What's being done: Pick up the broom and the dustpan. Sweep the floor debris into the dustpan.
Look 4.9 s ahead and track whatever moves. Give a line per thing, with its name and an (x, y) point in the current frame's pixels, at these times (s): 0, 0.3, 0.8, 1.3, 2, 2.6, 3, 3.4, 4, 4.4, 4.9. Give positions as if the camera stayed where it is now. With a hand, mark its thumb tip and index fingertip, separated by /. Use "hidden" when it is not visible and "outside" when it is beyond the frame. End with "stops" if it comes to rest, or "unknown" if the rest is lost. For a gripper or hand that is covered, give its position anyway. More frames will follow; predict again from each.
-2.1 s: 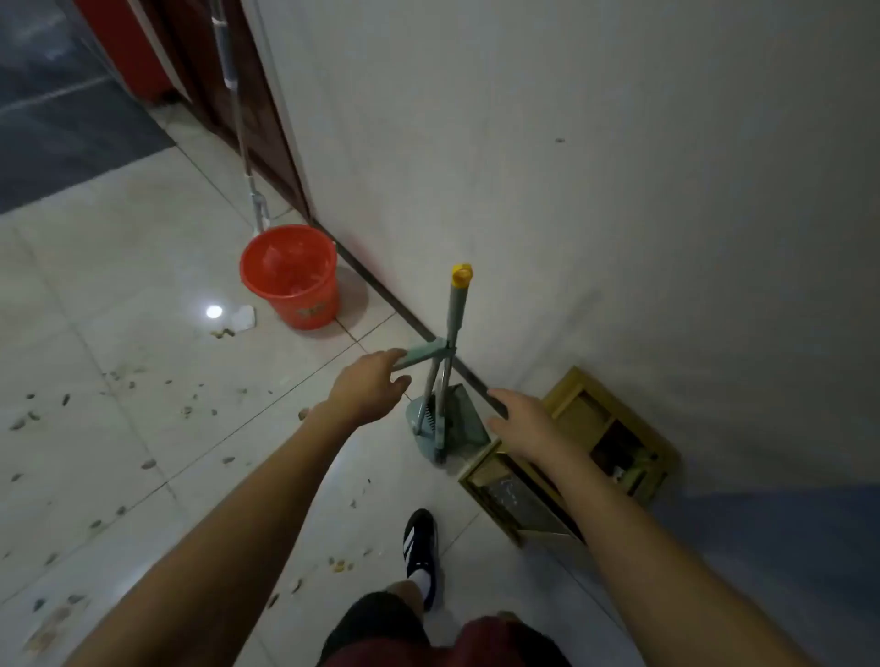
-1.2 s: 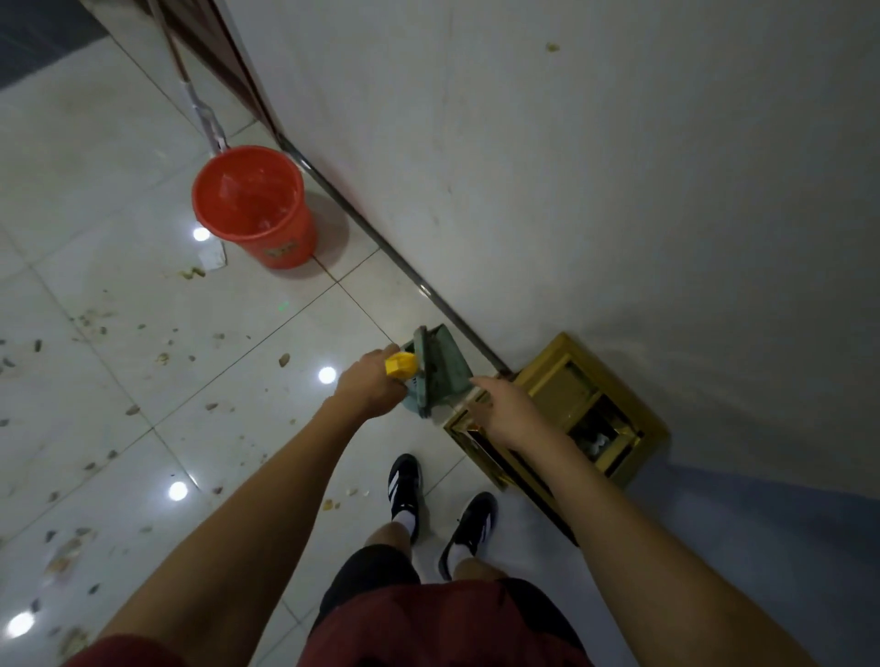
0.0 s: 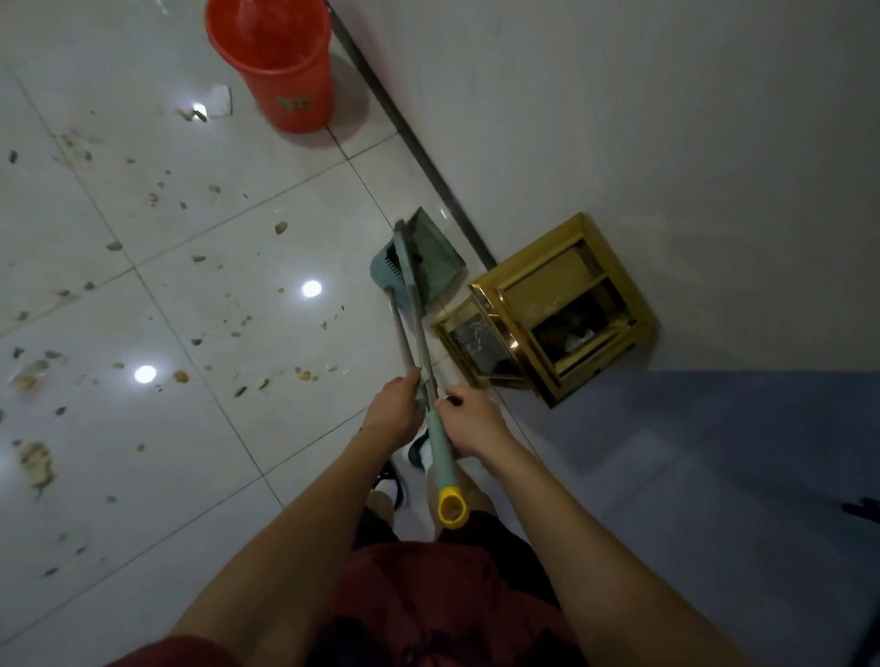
green broom with yellow-tipped handle: (424, 351) (424, 357) (424, 329) (392, 297) (390, 345) (244, 381) (153, 396) (160, 415) (287, 476) (141, 476) outside
green long-handled dustpan: (421, 264) (420, 269) (391, 269) (363, 289) (228, 403) (92, 413) (39, 427) (31, 462) (79, 519) outside outside
left hand: (423, 403)/(418, 367) (423, 414)/(422, 374) (425, 399)/(422, 366) (365, 376)/(365, 349) (232, 478)/(225, 451) (55, 486)/(63, 460) outside/(7, 478) outside/(10, 510) (21, 593)/(40, 562) outside outside
right hand: (436, 399)/(442, 386) (431, 425)/(419, 419) (442, 411)/(433, 390) (455, 391)/(444, 355) (432, 396)/(431, 386) (259, 449)/(269, 436) (191, 443)/(192, 440) (223, 472)/(219, 468) (300, 545)/(315, 531) (152, 546)/(167, 532) outside

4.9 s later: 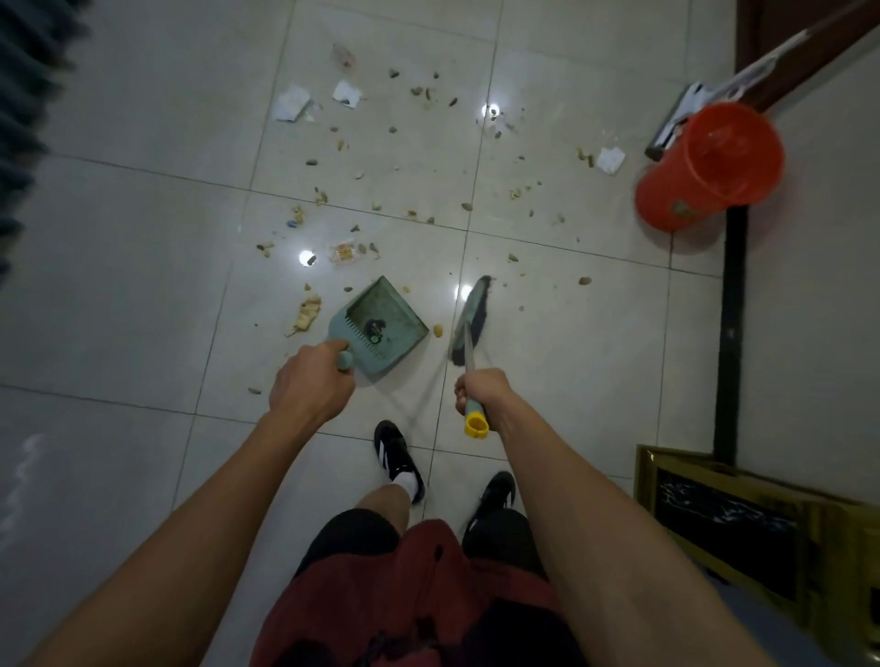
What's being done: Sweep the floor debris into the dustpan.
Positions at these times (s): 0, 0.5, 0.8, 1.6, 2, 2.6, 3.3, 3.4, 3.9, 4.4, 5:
green broom with yellow-tipped handle: (469, 347) (484, 303) (442, 317) (175, 500) (165, 509) (269, 432) (457, 306) (467, 297) (354, 292) (168, 344) (244, 330)
green long-handled dustpan: (378, 329) (396, 324) (376, 369) (136, 609) (131, 625) (223, 553) (384, 386) (393, 372) (304, 378) (96, 432) (135, 401)
left hand: (344, 367)/(351, 346) (364, 379)/(364, 366) (354, 429)/(347, 412) outside outside (200, 640)/(206, 632) (352, 438)/(356, 432) (355, 424)/(362, 419) (259, 443)/(270, 433) (59, 498)/(72, 484) (100, 457)/(114, 441)
right hand: (464, 394)/(460, 384) (510, 365)/(502, 360) (491, 366)/(480, 360) (246, 502)/(245, 503) (230, 506)/(238, 504) (355, 425)/(356, 417) (531, 329)/(522, 328) (534, 324)/(526, 322) (440, 326)/(437, 320) (250, 360)/(261, 356) (320, 352)/(324, 345)

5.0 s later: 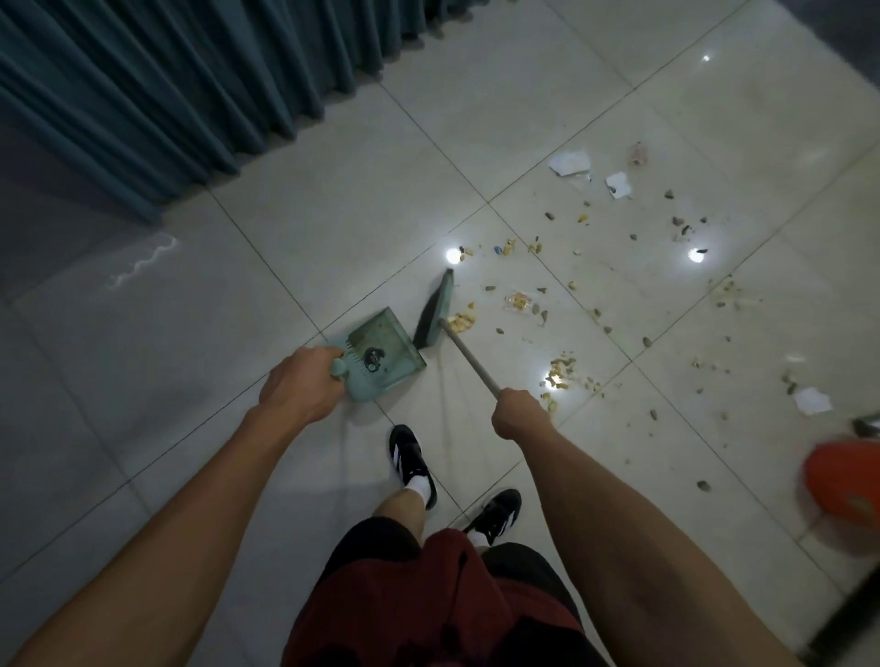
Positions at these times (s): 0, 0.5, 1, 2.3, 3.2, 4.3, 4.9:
green broom with yellow-tipped handle: (461, 345) (611, 412) (638, 409) (493, 206) (614, 329) (574, 160) (560, 121)
green long-handled dustpan: (377, 355) (518, 412) (560, 408) (440, 197) (522, 250) (507, 131) (501, 78)
yellow fruit peel: (461, 322) (622, 402) hidden hidden hidden hidden hidden
clear orange snack wrapper: (520, 301) (520, 301) (520, 301) (520, 301) (584, 346) hidden hidden
left hand: (331, 378)/(343, 372) (475, 418)/(483, 405) (497, 396)/(505, 398) (386, 199)/(395, 203) (486, 230)/(491, 235) (466, 122)/(472, 129) (466, 60)/(470, 68)
right hand: (506, 411)/(506, 403) (648, 497)/(638, 487) (649, 501)/(648, 490) (535, 265)/(534, 264) (617, 404)/(613, 402) (582, 235)/(582, 238) (569, 183)/(568, 185)

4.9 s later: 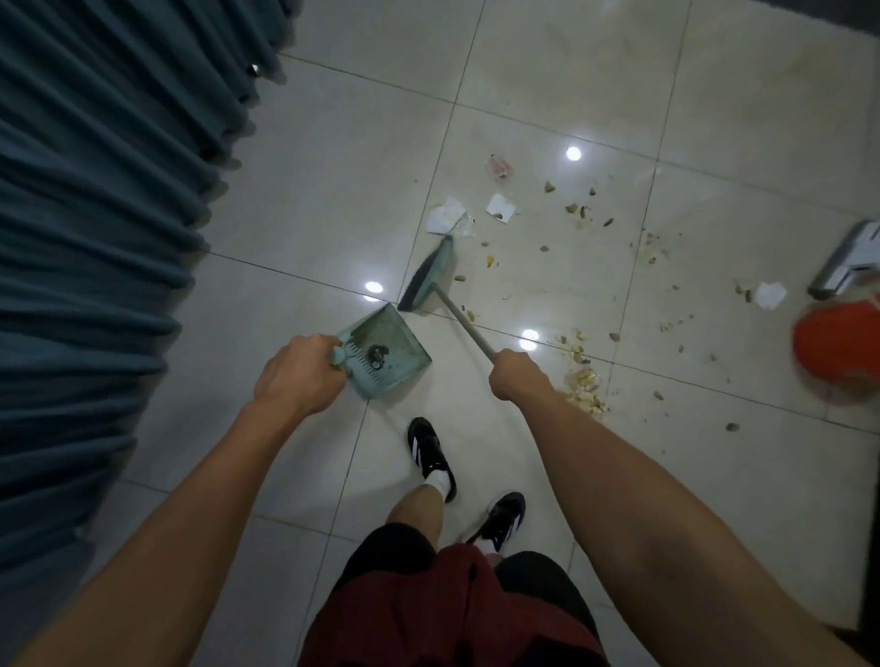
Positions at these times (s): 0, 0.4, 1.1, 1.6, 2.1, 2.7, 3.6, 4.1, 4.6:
green broom with yellow-tipped handle: (452, 307) (532, 373) (687, 488) (607, 358) (470, 222) (446, 133) (497, 191) (591, 295) (695, 397)
green long-handled dustpan: (381, 352) (427, 371) (619, 469) (540, 377) (397, 251) (404, 152) (411, 149) (512, 225) (633, 337)
small white paper scrap: (500, 208) (500, 208) (500, 208) (500, 208) (500, 208) (500, 208) (513, 133) (624, 244) (741, 366)
left hand: (335, 367)/(342, 364) (384, 389)/(393, 383) (558, 459)/(570, 472) (479, 374)/(484, 382) (349, 259)/(354, 262) (342, 165)/(351, 166) (351, 144)/(361, 144) (463, 214)/(470, 220) (588, 299)/(598, 306)
right hand: (506, 376)/(503, 366) (581, 454)/(575, 441) (706, 580)/(701, 570) (639, 458)/(634, 448) (527, 302)/(527, 299) (501, 187)/(495, 187) (543, 259)/(542, 257) (623, 379)/(620, 371) (710, 482)/(701, 473)

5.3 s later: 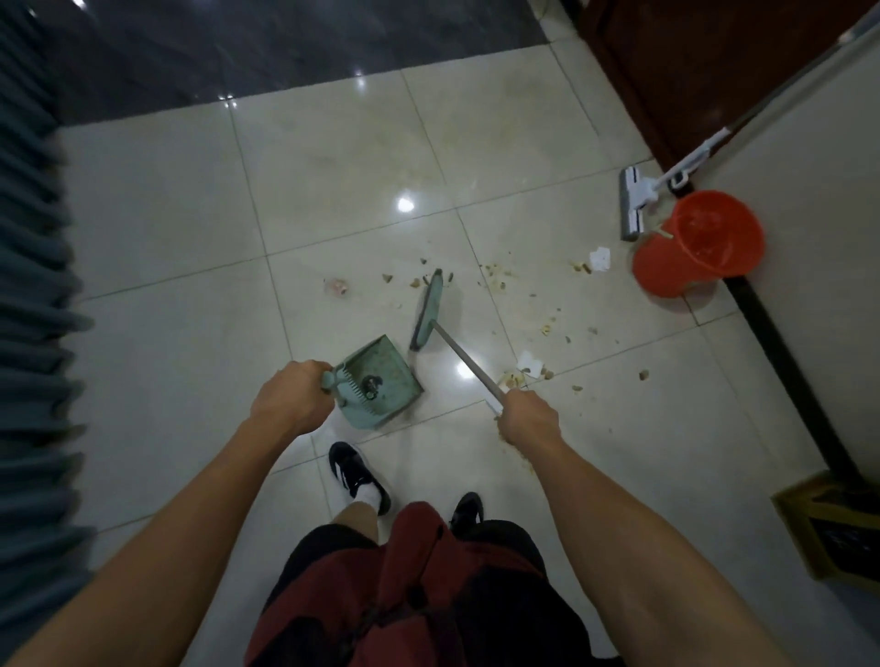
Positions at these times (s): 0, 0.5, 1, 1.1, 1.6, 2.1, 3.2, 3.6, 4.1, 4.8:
green broom with yellow-tipped handle: (455, 347) (302, 272) (275, 219) (278, 214) (323, 240) (430, 297) (512, 319) (430, 235) (418, 179) (455, 192)
green long-handled dustpan: (375, 382) (226, 320) (224, 246) (226, 241) (242, 257) (334, 280) (437, 321) (359, 245) (364, 187) (391, 158)
clear pink snack wrapper: (337, 286) (337, 286) (337, 286) (337, 286) (312, 225) hidden hidden hidden hidden hidden
left hand: (323, 392)/(332, 394) (176, 337)/(188, 337) (172, 267)/(180, 269) (175, 262)/(185, 262) (194, 260)/(204, 263) (295, 280)/(304, 281) (390, 297)/(397, 301) (319, 230)/(318, 234) (321, 174)/(321, 179) (352, 140)/(354, 145)
right hand: (509, 414)/(510, 408) (372, 322)/(376, 318) (333, 256)/(337, 254) (336, 250)/(340, 250) (374, 281)/(376, 282) (468, 360)/(467, 362) (528, 399)/(531, 395) (461, 307)/(465, 307) (454, 232)/(453, 231) (481, 245)/(481, 248)

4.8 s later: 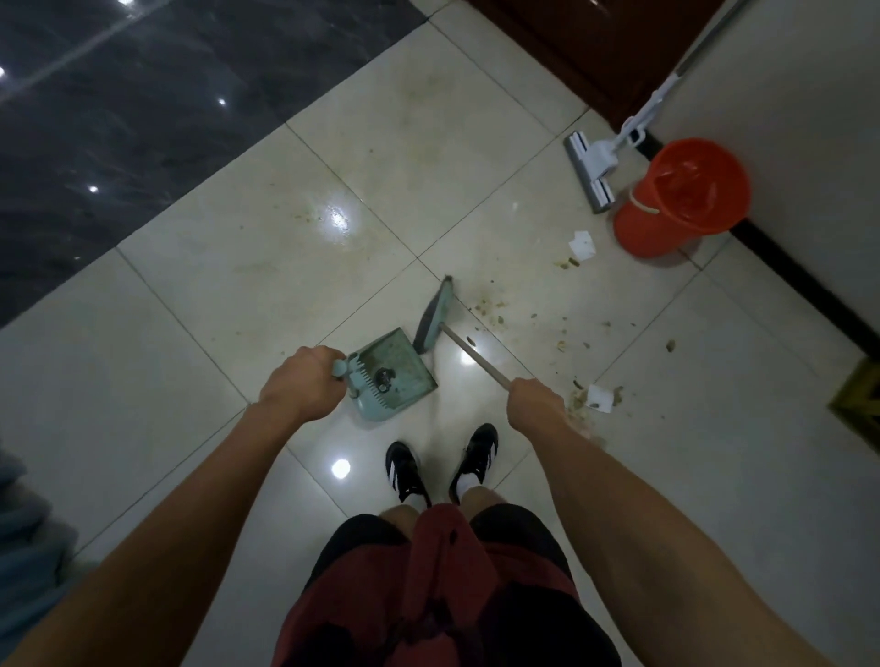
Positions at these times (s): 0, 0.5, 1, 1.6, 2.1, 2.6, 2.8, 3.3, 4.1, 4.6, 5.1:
green broom with yellow-tipped handle: (461, 342) (551, 400) (677, 488) (665, 419) (537, 285) (505, 251) (518, 263) (599, 343) (729, 423) (684, 282) (619, 175)
green long-handled dustpan: (389, 375) (460, 404) (589, 470) (607, 455) (489, 310) (449, 261) (460, 263) (539, 315) (687, 409) (641, 283) (588, 176)
left hand: (335, 380)/(340, 384) (413, 399)/(419, 401) (550, 452)/(554, 452) (552, 426)/(558, 428) (444, 304)/(447, 305) (404, 253)/(403, 257) (415, 254)/(417, 256) (497, 298)/(502, 300) (654, 361)/(658, 368) (602, 256)/(606, 263) (545, 149)/(550, 155)
right hand: (523, 402)/(519, 397) (601, 476)/(596, 468) (714, 566)/(700, 554) (687, 516)/(682, 506) (573, 358)/(570, 356) (538, 315)/(535, 315) (553, 332)/(553, 332) (629, 418)/(622, 418) (738, 525)/(729, 515) (695, 385)/(689, 377) (635, 247)/(634, 246)

